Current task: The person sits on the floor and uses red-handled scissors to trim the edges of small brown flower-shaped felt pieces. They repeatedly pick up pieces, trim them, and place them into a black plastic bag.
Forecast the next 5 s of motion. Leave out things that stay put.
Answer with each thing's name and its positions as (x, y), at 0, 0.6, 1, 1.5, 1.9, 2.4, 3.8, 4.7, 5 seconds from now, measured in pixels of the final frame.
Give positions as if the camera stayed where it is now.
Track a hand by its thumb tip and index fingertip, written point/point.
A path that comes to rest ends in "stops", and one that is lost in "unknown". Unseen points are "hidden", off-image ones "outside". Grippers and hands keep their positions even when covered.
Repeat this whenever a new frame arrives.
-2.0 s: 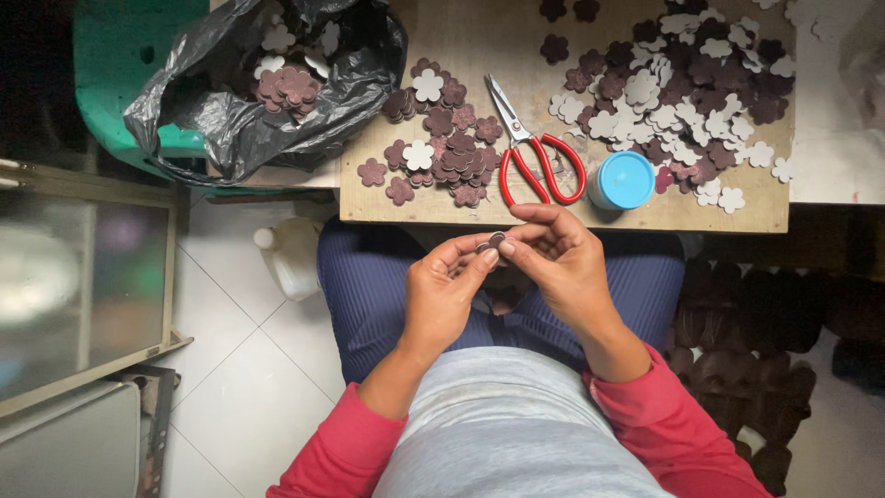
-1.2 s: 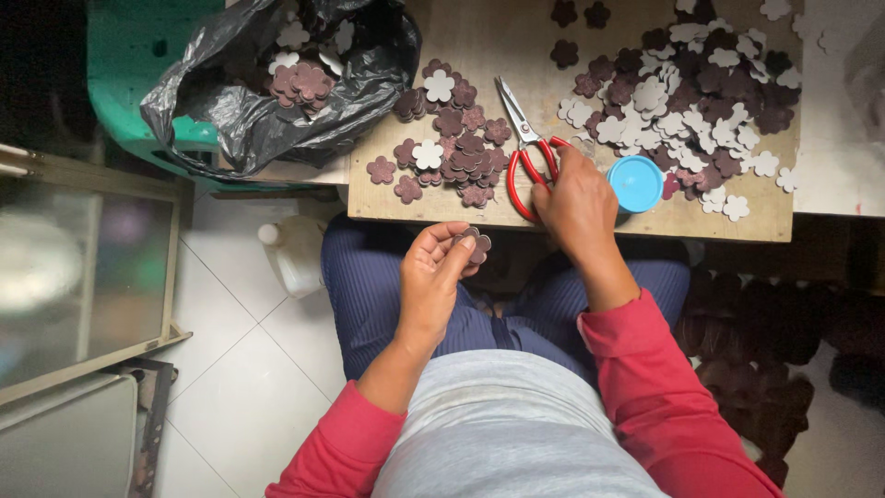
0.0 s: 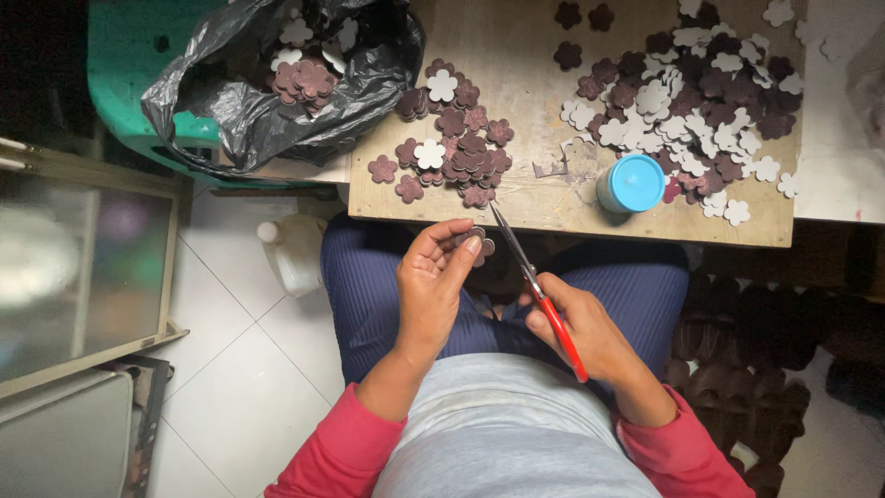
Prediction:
left hand: (474, 244)/(471, 226) (480, 250)/(477, 229) (494, 260)/(488, 228) (498, 263)/(492, 232) (493, 264)/(487, 231) (497, 263)/(491, 235) (490, 270)/(484, 223) (481, 258)/(464, 211) (477, 248)/(460, 207)
right hand: (522, 316)/(529, 300) (509, 326)/(546, 285) (511, 324)/(553, 280) (510, 328)/(553, 279) (514, 333)/(554, 283) (510, 331)/(554, 284) (521, 340)/(568, 304) (521, 328)/(534, 332) (525, 316)/(531, 322)

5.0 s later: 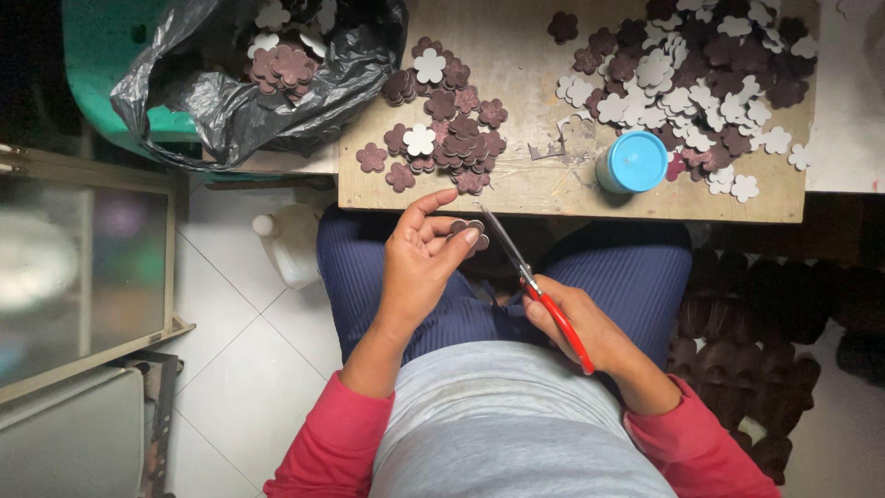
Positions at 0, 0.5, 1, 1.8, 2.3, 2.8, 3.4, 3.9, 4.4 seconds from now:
red-handled scissors: (534, 286) (528, 281) (547, 254) (544, 150) (538, 142) (538, 143) (558, 187) (523, 247) (516, 258)
brown felt flower: (470, 235) (466, 221) (299, 45) (290, 46) stops
brown felt flower with white back: (419, 138) (419, 138) (419, 138) (423, 135) (429, 158) (436, 181) (434, 206) (447, 211) (450, 218)
left hand: (472, 235)/(453, 193) (462, 223)/(445, 188) (306, 51)/(246, 15) (447, 140)/(425, 115) (393, 120)/(399, 114) (434, 174)/(441, 167) (429, 200)/(435, 187) (404, 203)/(441, 187) (451, 218)/(450, 191)
right hand: (525, 303)/(531, 309) (519, 298)/(524, 302) (540, 273)/(535, 280) (529, 167)/(568, 167) (524, 167)/(564, 161) (523, 173)/(564, 163) (540, 216)/(550, 210) (527, 269)/(503, 255) (513, 284)/(500, 269)

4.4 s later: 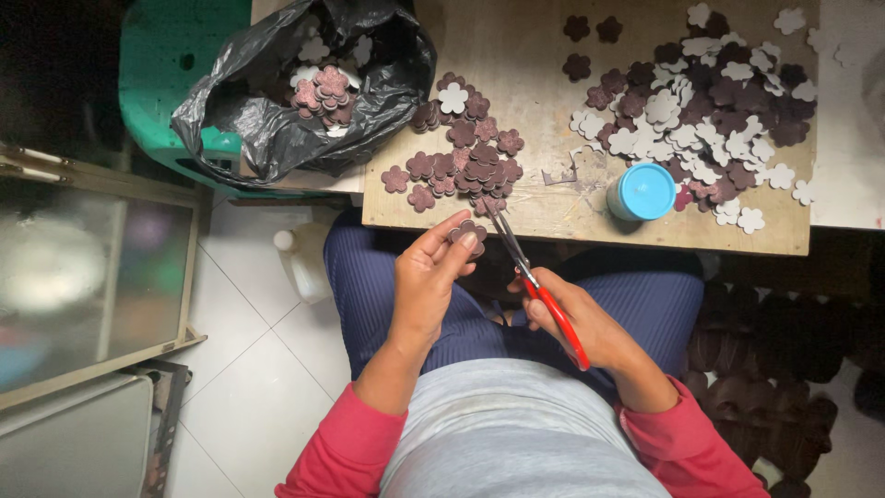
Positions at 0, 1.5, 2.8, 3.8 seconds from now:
red-handled scissors: (530, 279) (554, 163) (516, 273) (521, 282)
brown felt flower with white back: (469, 239) (352, 99) stops
brown felt flower: (394, 178) (402, 198) (478, 241) (479, 245)
left hand: (469, 240)/(469, 214) (403, 202)/(386, 178) (476, 241)/(463, 226) (481, 248)/(468, 231)
right hand: (526, 304)/(514, 290) (536, 193)/(575, 195) (511, 300)/(492, 275) (510, 309)/(518, 299)

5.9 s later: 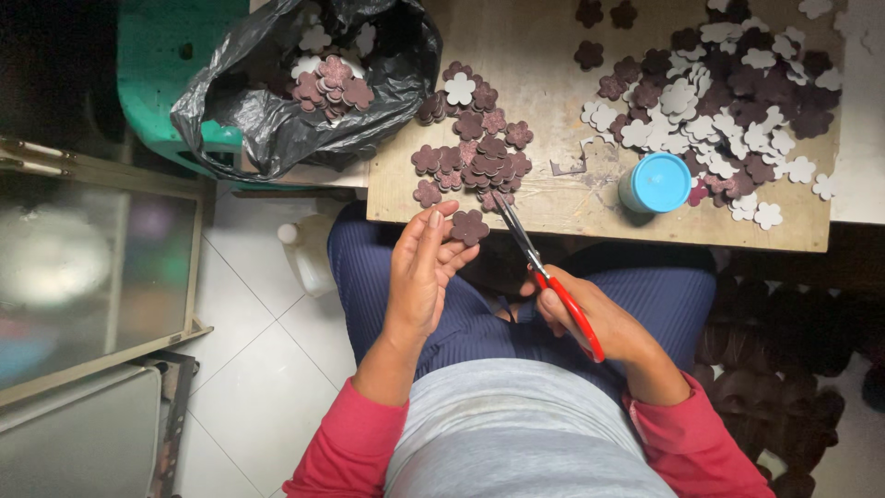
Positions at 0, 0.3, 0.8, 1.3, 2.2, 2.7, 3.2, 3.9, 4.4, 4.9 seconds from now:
red-handled scissors: (541, 273) (538, 268) (531, 259) (548, 245) (572, 155) stops
brown felt flower: (469, 227) (463, 223) (429, 194) hidden hidden hidden hidden hidden hidden hidden
brown felt flower: (426, 159) (426, 159) (426, 159) (431, 169) (442, 187) (483, 225) (483, 238) (416, 250) (397, 239) hidden
brown felt flower: (427, 194) (427, 194) (427, 194) (427, 194) (427, 194) (427, 194) (427, 194) (415, 190) (426, 201) (441, 239)
left hand: (434, 218)/(456, 205) (430, 213)/(451, 201) (430, 196)/(418, 173) (416, 147)/(413, 130) (439, 201)/(430, 179) (471, 230)/(471, 217) (474, 247)/(475, 238) (403, 246)/(415, 242) (384, 227)/(392, 207) (424, 241)/(428, 245)
right hand: (541, 292)/(527, 292) (533, 289)/(528, 289) (526, 283)/(525, 283) (536, 266)/(546, 274) (556, 192)/(596, 184) (501, 236)/(506, 189) (491, 249)/(494, 204) (426, 202)/(395, 161) (435, 191)/(435, 146) (460, 243)/(463, 183)

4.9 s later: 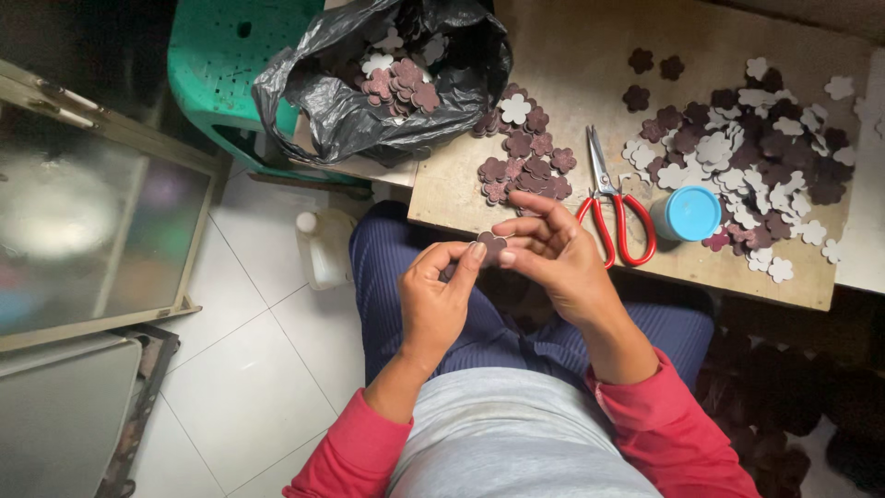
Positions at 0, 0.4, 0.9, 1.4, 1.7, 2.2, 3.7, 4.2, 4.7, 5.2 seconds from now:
brown felt flower: (491, 249) (499, 256) (497, 244) (387, 68) hidden hidden hidden hidden hidden hidden
brown felt flower: hidden hidden hidden hidden hidden (516, 216) (549, 256) (541, 250) (542, 259) (547, 258)
left hand: (479, 248)/(478, 253) (484, 250)/(488, 247) (488, 248)/(492, 230) (392, 66)/(378, 40) (438, 124)/(434, 96) (504, 210)/(506, 206) (552, 272)/(543, 232) (535, 256)/(521, 241) (535, 254)/(530, 242) (535, 258)/(531, 251)
right hand: (511, 256)/(517, 200) (512, 257)/(522, 217) (505, 258)/(520, 212) (528, 209)/(543, 169) (491, 169)/(501, 128) (526, 219)/(542, 163) (567, 261)/(577, 221) (559, 255)/(574, 207) (591, 257)/(589, 205) (560, 262)/(575, 211)

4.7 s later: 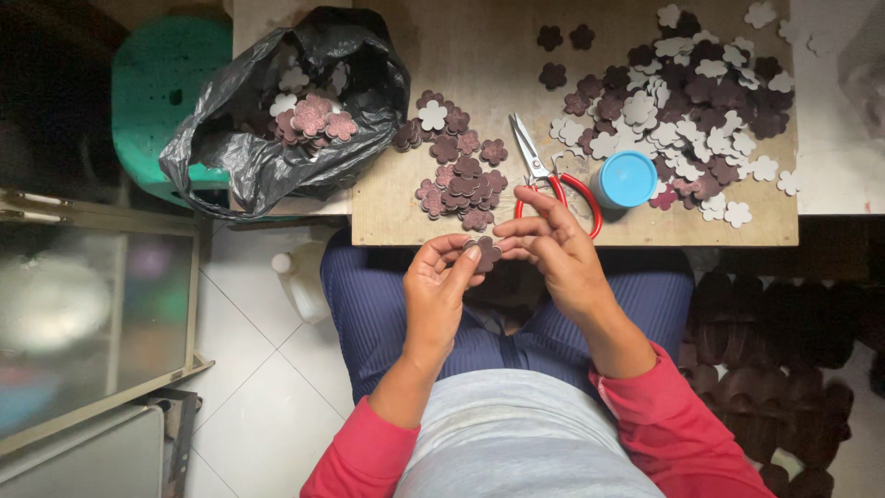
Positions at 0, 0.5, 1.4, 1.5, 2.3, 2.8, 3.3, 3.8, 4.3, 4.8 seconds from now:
brown felt flower: hidden hidden hidden hidden hidden hidden (488, 244) (498, 258) (499, 263) (502, 267)
left hand: (473, 252)/(468, 239) (475, 254)/(472, 249) (488, 272)/(478, 250) (480, 264)/(470, 243) (438, 199)/(424, 177) (461, 215)/(450, 191) (480, 246)/(478, 221) (501, 271)/(492, 240) (482, 259)/(493, 247) (482, 259)/(486, 247)
right hand: (531, 242)/(520, 190) (498, 254)/(507, 199) (502, 255)/(500, 218) (497, 249)/(497, 212) (469, 198)/(464, 141) (505, 166)/(529, 123) (541, 233)/(560, 186) (524, 254)/(530, 211) (520, 258)/(526, 212) (517, 258)/(525, 212)

